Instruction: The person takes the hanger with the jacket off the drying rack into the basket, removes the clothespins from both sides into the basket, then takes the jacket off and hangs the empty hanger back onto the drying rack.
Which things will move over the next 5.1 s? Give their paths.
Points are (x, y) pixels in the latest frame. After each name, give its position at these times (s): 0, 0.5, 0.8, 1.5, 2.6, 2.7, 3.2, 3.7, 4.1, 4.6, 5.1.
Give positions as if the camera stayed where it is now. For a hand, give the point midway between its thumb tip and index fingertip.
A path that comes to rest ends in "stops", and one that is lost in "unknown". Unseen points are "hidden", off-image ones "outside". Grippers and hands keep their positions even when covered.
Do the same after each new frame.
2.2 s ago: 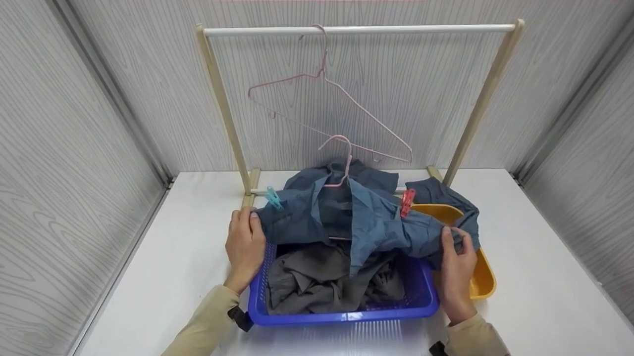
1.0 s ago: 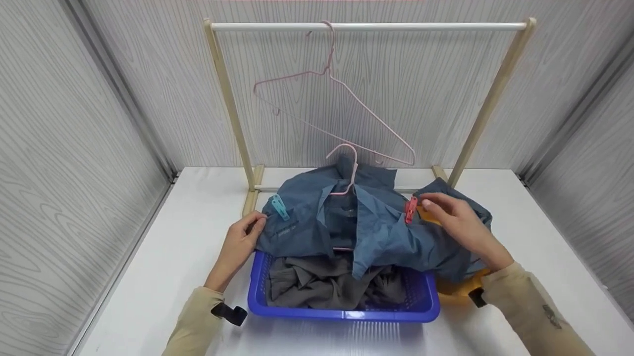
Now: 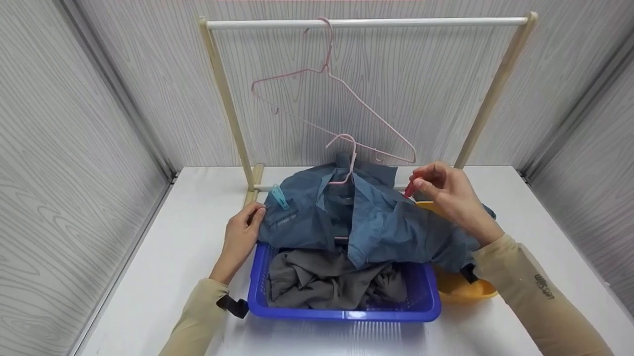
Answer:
blue jacket: (371, 220) (367, 214) (367, 213) (368, 214) (371, 196) (371, 196) (373, 196) (361, 230) (366, 215) stops
pink wire hanger: (350, 178) (340, 172) (341, 172) (341, 173) (341, 176) (342, 177) (343, 177) (344, 161) (342, 177) stops
red clothespin: (410, 189) (452, 228) (461, 262) (444, 288) stops
teal clothespin: (279, 197) (279, 197) (279, 197) (279, 197) hidden hidden (272, 194) (313, 192) (400, 213) (475, 258) (450, 284)
right hand: (408, 176) (442, 221) (449, 255) (408, 224) (260, 193) (262, 196) (264, 193) (311, 186) (396, 205) (468, 250) (459, 243)

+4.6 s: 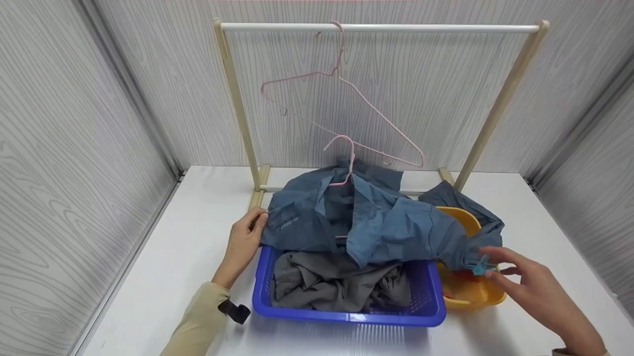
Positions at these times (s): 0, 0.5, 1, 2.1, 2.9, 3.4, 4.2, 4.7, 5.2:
pink wire hanger: (349, 179) (349, 179) (350, 185) (356, 182) (355, 186) (358, 192) stops
teal clothespin: (481, 265) (455, 291) stops
left hand: (267, 212) (266, 211) (260, 218) (298, 204) (298, 205) (296, 206) (265, 217) (282, 211) (279, 211)
right hand: (475, 256) (465, 250) (440, 212) (440, 216) (369, 201) (399, 211) (413, 212) (412, 214) (376, 201)

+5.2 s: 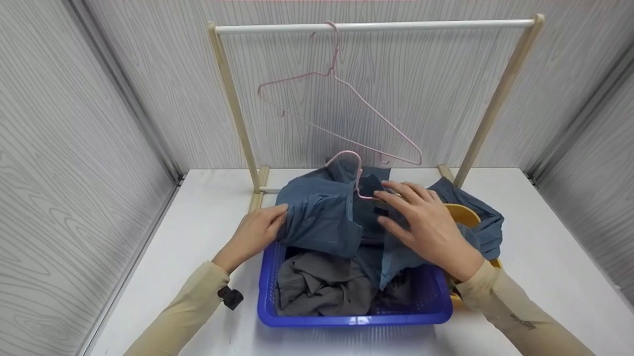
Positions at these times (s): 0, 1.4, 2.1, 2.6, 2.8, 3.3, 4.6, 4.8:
blue jacket: (369, 224) (371, 221) (371, 221) (371, 221) (371, 220) (371, 218) (372, 211) (370, 211)
pink wire hanger: (359, 195) (353, 194) (355, 194) (355, 195) (353, 196) (353, 192) (347, 180) (346, 178)
right hand: (375, 200) (445, 222) (449, 219) (452, 218) (455, 217) unknown

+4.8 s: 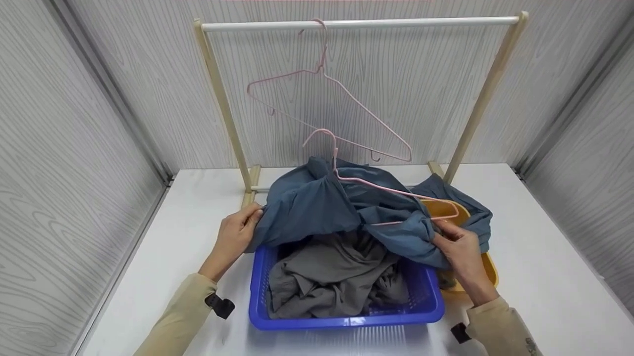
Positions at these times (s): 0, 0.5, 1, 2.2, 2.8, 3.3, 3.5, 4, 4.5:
blue jacket: (362, 208) (356, 204) (360, 211) (362, 222) (357, 222) (357, 225) stops
pink wire hanger: (337, 176) (329, 164) (338, 171) hidden (377, 200) (389, 205) (387, 206) (381, 211) (391, 205)
left hand: (259, 210) (258, 209) (262, 211) (271, 219) (247, 222) (250, 207) (283, 208) (290, 223) (272, 222)
right hand: (426, 222) (411, 232) (378, 243) unknown

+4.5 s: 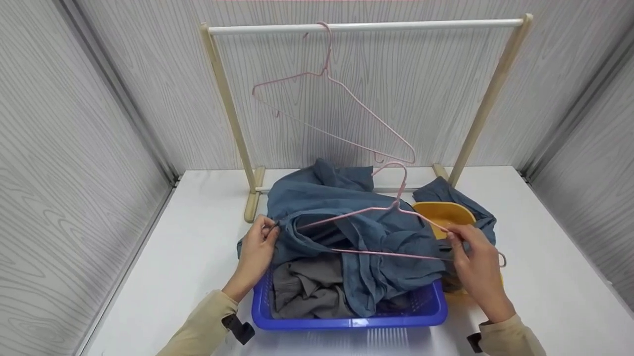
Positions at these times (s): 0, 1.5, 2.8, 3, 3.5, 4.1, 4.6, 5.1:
pink wire hanger: (394, 208) (418, 205) (443, 212) (443, 212) (440, 213) (434, 216) (425, 180) (432, 180)
left hand: (275, 223) (295, 234) (310, 263) (312, 265) (272, 201) (229, 135) (233, 128) (233, 127)
right hand: (442, 229) (458, 235) (477, 244) (477, 243) (476, 243) (475, 245) (464, 214) (463, 216)

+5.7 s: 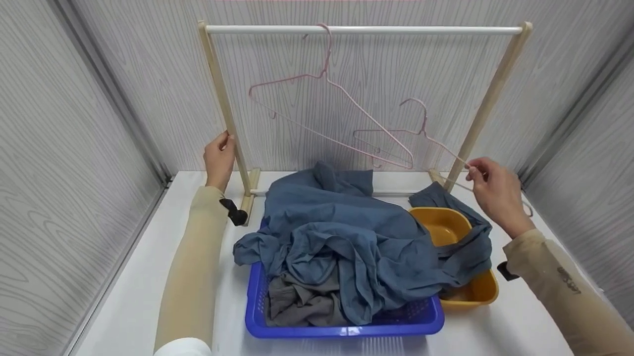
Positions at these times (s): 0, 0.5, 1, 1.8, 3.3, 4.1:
pink wire hanger: (422, 133) (430, 64) (412, 77) stops
left hand: (228, 128) (228, 128) (229, 128) (230, 137) (250, 218) (308, 283)
right hand: (464, 162) (474, 99) (447, 111) (469, 133) (414, 248) (412, 249)

